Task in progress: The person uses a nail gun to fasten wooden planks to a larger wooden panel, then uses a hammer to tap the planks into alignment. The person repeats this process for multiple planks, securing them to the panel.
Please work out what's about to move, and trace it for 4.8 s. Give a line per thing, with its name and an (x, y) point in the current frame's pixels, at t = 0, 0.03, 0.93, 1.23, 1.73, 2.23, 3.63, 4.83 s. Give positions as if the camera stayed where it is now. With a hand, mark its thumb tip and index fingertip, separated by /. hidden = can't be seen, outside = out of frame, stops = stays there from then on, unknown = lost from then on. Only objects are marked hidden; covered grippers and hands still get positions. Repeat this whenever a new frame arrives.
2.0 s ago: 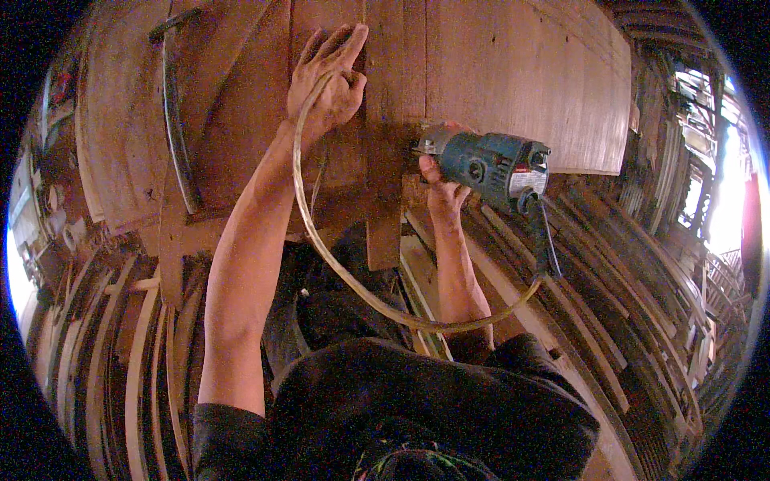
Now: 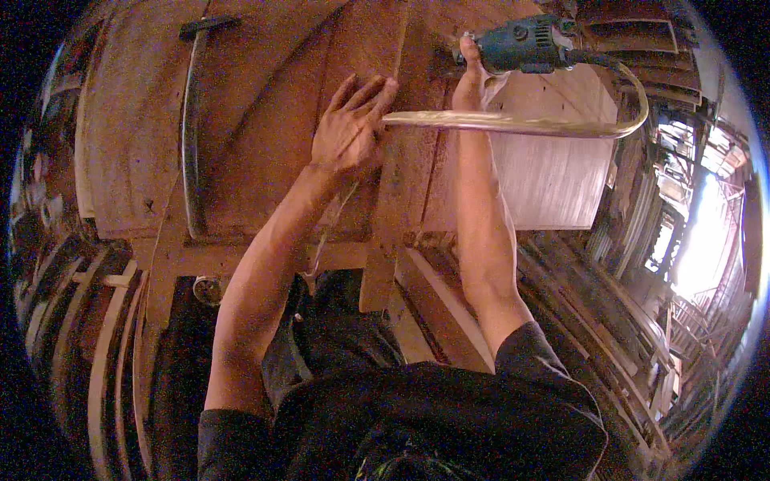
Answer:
blue corded trim router: (520, 46) (519, 43) (523, 12) (526, 12) (527, 9) (524, 7) (451, 239) (471, 188)
left hand: (379, 124)/(392, 77) (379, 125)/(393, 79) (391, 120)/(400, 76) (393, 122)/(398, 76) (389, 119)/(400, 76) (387, 122)/(396, 78) (368, 94)/(383, 59) (373, 109)/(388, 73)
right hand: (460, 41)/(495, 38) (461, 38)/(497, 35) (475, 2)/(491, 8) outside/(491, 6) outside/(496, 5) outside/(493, 1) (403, 220)/(422, 203) (413, 181)/(433, 167)

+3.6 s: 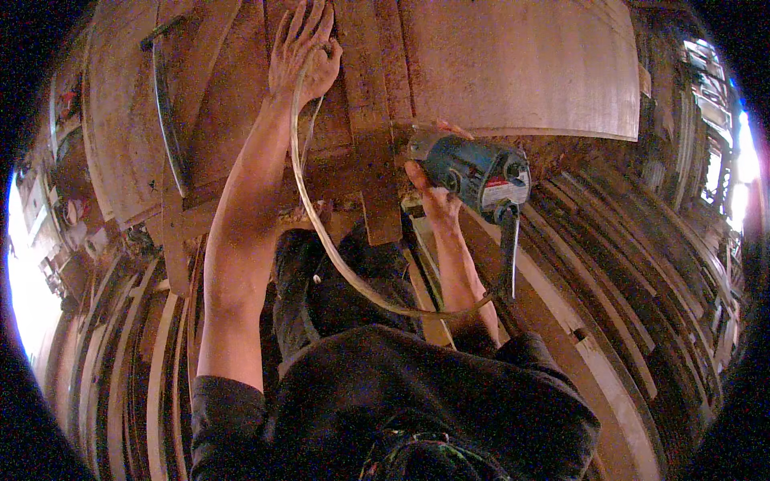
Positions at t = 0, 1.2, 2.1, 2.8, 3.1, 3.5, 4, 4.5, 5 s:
blue corded trim router: (472, 170) (478, 105) (475, 20) (493, 73) (490, 104) (500, 145) (497, 128) (487, 97) (489, 40)
left hand: (333, 37)/(332, 0) (340, 49)/(340, 10) (346, 24)/outside (346, 8)/outside (345, 7)/outside (347, 4)/outside (345, 12)/outside (360, 63)/(357, 24) (373, 85)/(371, 44)
right hand: (410, 157)/(432, 135) (406, 109)/(431, 93) (404, 30)/(431, 21) (408, 73)/(449, 60) (408, 102)/(446, 81) (419, 140)/(451, 123) (414, 120)/(447, 107) (421, 102)/(452, 79) (429, 45)/(457, 35)

